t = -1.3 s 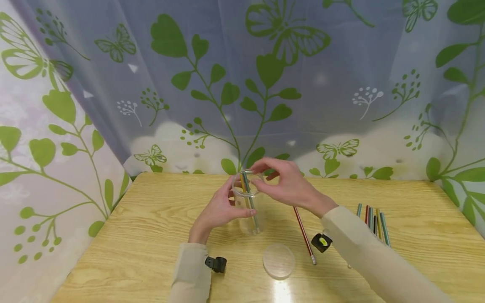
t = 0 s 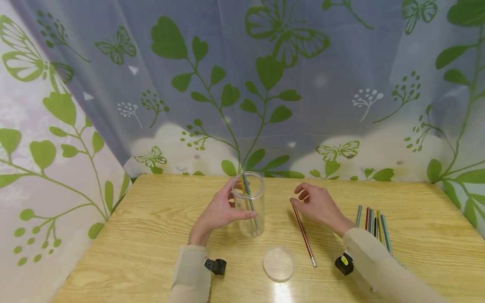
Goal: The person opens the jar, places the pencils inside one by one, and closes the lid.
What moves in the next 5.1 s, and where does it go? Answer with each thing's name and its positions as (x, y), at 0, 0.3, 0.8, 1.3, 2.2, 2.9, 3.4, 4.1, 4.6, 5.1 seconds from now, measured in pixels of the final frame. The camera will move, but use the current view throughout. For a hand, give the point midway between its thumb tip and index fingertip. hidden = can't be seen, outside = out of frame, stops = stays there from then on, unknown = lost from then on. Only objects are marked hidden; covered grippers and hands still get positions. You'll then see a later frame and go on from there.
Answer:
red pencil: (304, 234) (304, 234) (304, 233) (304, 232) (307, 208) (305, 185) (303, 166) (296, 145) (282, 143) (270, 153)
right hand: (291, 195) (292, 201) (292, 207) (292, 207) (301, 180) (305, 157) (306, 139) (305, 121) (292, 121) (273, 131)

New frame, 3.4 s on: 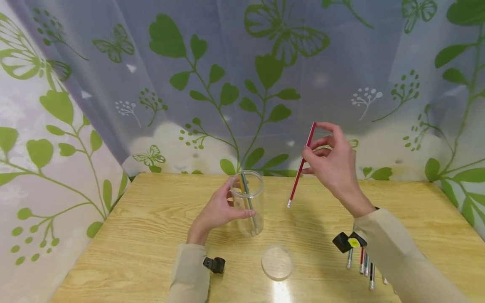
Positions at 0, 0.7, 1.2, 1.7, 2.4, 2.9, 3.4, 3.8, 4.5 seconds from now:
red pencil: (302, 165) (294, 144) (281, 142) (268, 152) (258, 171) (256, 180) (257, 195) (255, 202) (252, 201)
right hand: (305, 138) (304, 120) (290, 120) (272, 130) (257, 150) (253, 158) (252, 171) (248, 179) (250, 175)

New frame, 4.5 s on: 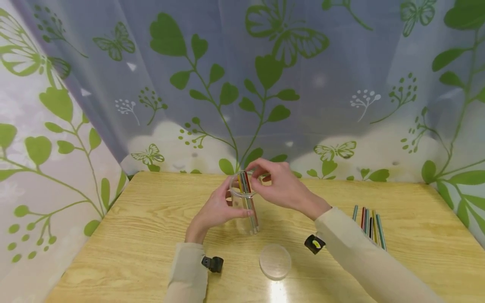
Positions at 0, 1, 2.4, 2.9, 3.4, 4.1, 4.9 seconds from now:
teal patterned pencil: (383, 242) (383, 242) (383, 242) (383, 242) (389, 258) (394, 252) (393, 234)
right hand: (249, 175) (300, 172) (368, 206) (374, 222) (374, 223) (382, 215) (389, 196)

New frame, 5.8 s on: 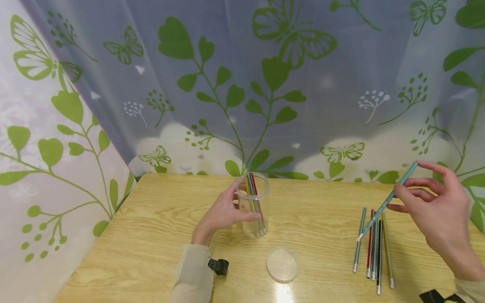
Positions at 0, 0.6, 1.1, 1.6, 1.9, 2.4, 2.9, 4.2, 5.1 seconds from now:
teal patterned pencil: (387, 201) (372, 180) (352, 163) (326, 151) (308, 147) (284, 145) (265, 160) (259, 202) (258, 202)
right hand: (396, 175) (384, 156) (366, 139) (341, 126) (323, 124) (294, 122) (267, 136) (257, 174) (255, 176)

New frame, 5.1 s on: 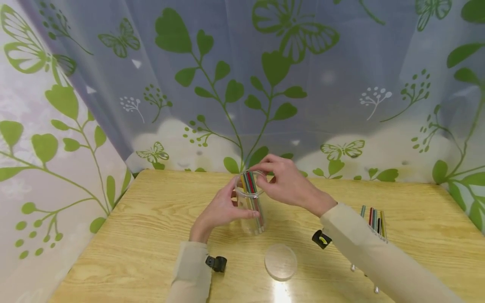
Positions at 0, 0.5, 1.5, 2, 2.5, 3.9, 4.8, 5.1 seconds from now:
yellow pencil: (383, 229) (383, 229) (383, 229) (383, 229) (383, 229) (394, 244) (386, 210) (383, 194)
right hand: (254, 173) (268, 171) (342, 191) (371, 203) (381, 213) (384, 206) (401, 181) (406, 168)

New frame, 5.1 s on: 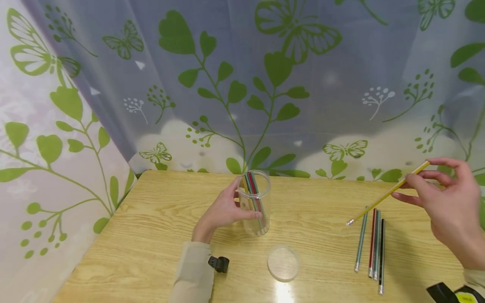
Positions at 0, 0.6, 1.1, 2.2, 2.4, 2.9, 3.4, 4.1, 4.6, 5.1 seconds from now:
yellow pencil: (388, 193) (369, 172) (347, 159) (295, 152) (286, 156) (271, 173) (263, 192) (259, 201) stops
right hand: (410, 169) (392, 147) (372, 135) (317, 128) (305, 132) (282, 147) (272, 166) (263, 186) (275, 183) (310, 190)

